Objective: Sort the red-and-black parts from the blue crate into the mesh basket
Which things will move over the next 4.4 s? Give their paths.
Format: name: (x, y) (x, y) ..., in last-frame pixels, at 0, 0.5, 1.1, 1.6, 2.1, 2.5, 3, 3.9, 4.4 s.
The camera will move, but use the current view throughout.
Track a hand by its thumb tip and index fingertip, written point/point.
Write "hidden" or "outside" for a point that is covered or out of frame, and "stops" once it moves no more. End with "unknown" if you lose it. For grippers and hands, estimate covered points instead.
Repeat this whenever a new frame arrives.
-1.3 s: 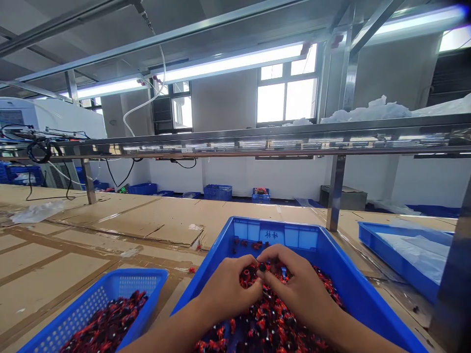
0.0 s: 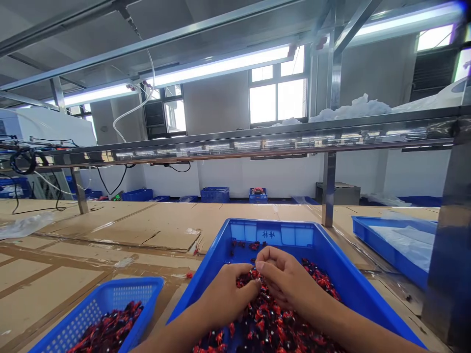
handful of red-and-black parts: (274, 277) (280, 270) (282, 280) (283, 280) (271, 276) (264, 272) (263, 270) (266, 272) (252, 281)
handful of red-and-black parts: (244, 280) (244, 280) (243, 280) (244, 280) (247, 285) (246, 283) (240, 276) (241, 289) (235, 284)
left hand: (261, 280)/(262, 291) (260, 280)/(260, 291) (260, 280)/(264, 287) (258, 278)/(259, 289) (253, 284)/(251, 290) (260, 281)/(260, 288) (253, 273)/(254, 282) (251, 263)/(258, 280) (243, 256)/(249, 273)
right hand: (259, 263)/(261, 270) (271, 256)/(273, 265) (279, 272)/(279, 276) (267, 256)/(270, 270) (253, 275)/(258, 284) (266, 279)/(258, 270) (265, 275)/(260, 268) (252, 280)/(248, 274) (254, 289)/(245, 280)

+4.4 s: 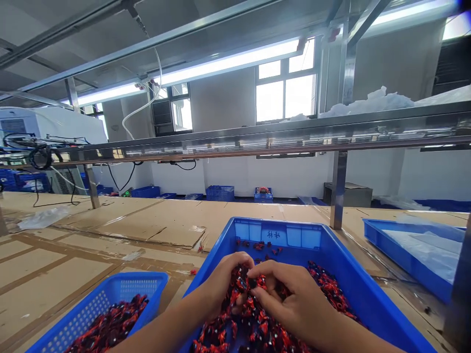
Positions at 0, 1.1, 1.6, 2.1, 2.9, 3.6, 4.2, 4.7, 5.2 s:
handful of red-and-black parts: (256, 282) (262, 294) (273, 294) (272, 303) (253, 301) (250, 335) hidden hidden hidden
handful of red-and-black parts: (238, 284) (242, 297) (238, 288) (237, 280) (229, 274) (229, 263) hidden hidden (251, 282)
left hand: (247, 256)/(253, 273) (257, 268)/(258, 287) (246, 255)/(249, 272) (239, 247)/(243, 260) (227, 243)/(230, 251) (243, 252)/(244, 264) unknown
right hand: (257, 290)/(249, 281) (252, 306)/(255, 303) (254, 299)/(245, 287) (251, 279)/(253, 296) (230, 307)/(242, 323) (247, 334)/(223, 325) unknown

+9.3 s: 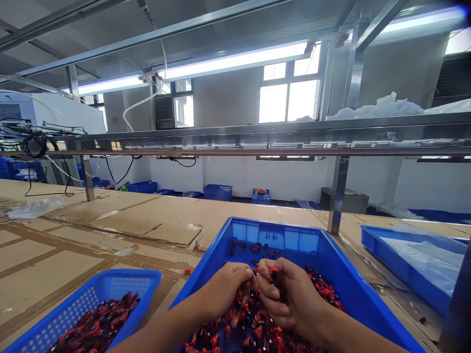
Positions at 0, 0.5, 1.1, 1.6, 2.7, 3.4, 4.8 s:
handful of red-and-black parts: (242, 294) (241, 288) (243, 292) (237, 288) (243, 278) (243, 287) (240, 291)
handful of red-and-black parts: (277, 277) (271, 277) (261, 280) (255, 272) (273, 277) (267, 292) (269, 279)
left hand: (252, 269)/(256, 292) (248, 257)/(252, 299) (253, 256)/(262, 296) (246, 259)/(255, 283) (255, 279)/(256, 249) (257, 270)/(260, 287) (254, 260)/(257, 281)
right hand: (267, 264)/(270, 277) (251, 276)/(249, 274) (257, 288)/(255, 284) (252, 277)/(250, 270) (256, 280)/(249, 269) (253, 293)/(262, 290) (254, 285)/(257, 273)

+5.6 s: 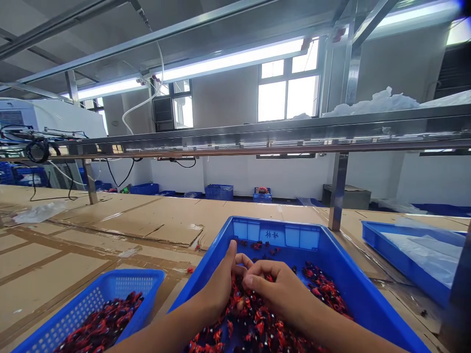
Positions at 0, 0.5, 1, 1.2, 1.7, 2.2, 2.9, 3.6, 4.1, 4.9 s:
handful of red-and-black parts: (237, 284) (236, 299) (239, 283) (241, 286) (244, 286) (238, 293) (239, 287) (239, 283) (231, 279) (231, 276)
handful of red-and-black parts: (267, 277) (259, 290) (267, 284) (276, 282) (293, 270) (264, 291) (264, 289) (265, 289) (269, 279) (274, 266)
left hand: (233, 241)/(254, 272) (239, 242)/(251, 282) (245, 245)/(248, 284) (250, 250)/(255, 282) (256, 257)/(257, 285) (243, 245)/(254, 282) (238, 243)/(254, 266) (239, 241)/(256, 267) (229, 236)/(247, 263) (242, 242)/(244, 259)
right hand: (249, 280)/(249, 286) (240, 290)/(237, 295) (254, 255)/(259, 281) (262, 251)/(269, 282) (280, 243)/(282, 256) (244, 305)/(243, 296) (246, 300)/(242, 287) (255, 292)/(252, 285) (253, 258)/(254, 268) (260, 263)/(258, 259)

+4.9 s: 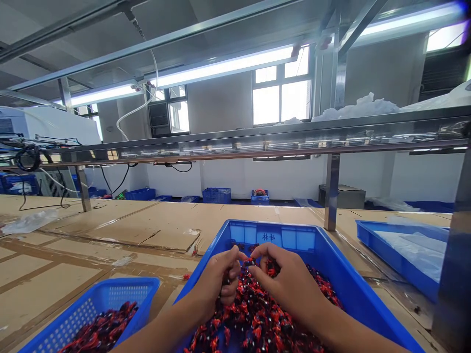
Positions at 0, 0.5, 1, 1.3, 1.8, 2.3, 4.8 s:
handful of red-and-black parts: (226, 280) (231, 290) (228, 281) (229, 282) (227, 280) (223, 279) hidden
handful of red-and-black parts: (269, 269) (269, 273) (267, 273) (268, 273) (277, 277) (271, 304) hidden
left hand: (237, 246)/(239, 263) (247, 262)/(246, 276) (238, 270)/(244, 255) (244, 266)/(243, 253) (243, 264)/(244, 251) (238, 265)/(242, 248) unknown
right hand: (255, 267)/(253, 262) (256, 274)/(249, 267) (255, 274)/(252, 268) (255, 273)/(252, 269) (264, 254)/(260, 258) (243, 273)/(240, 276) (104, 293)/(99, 293)

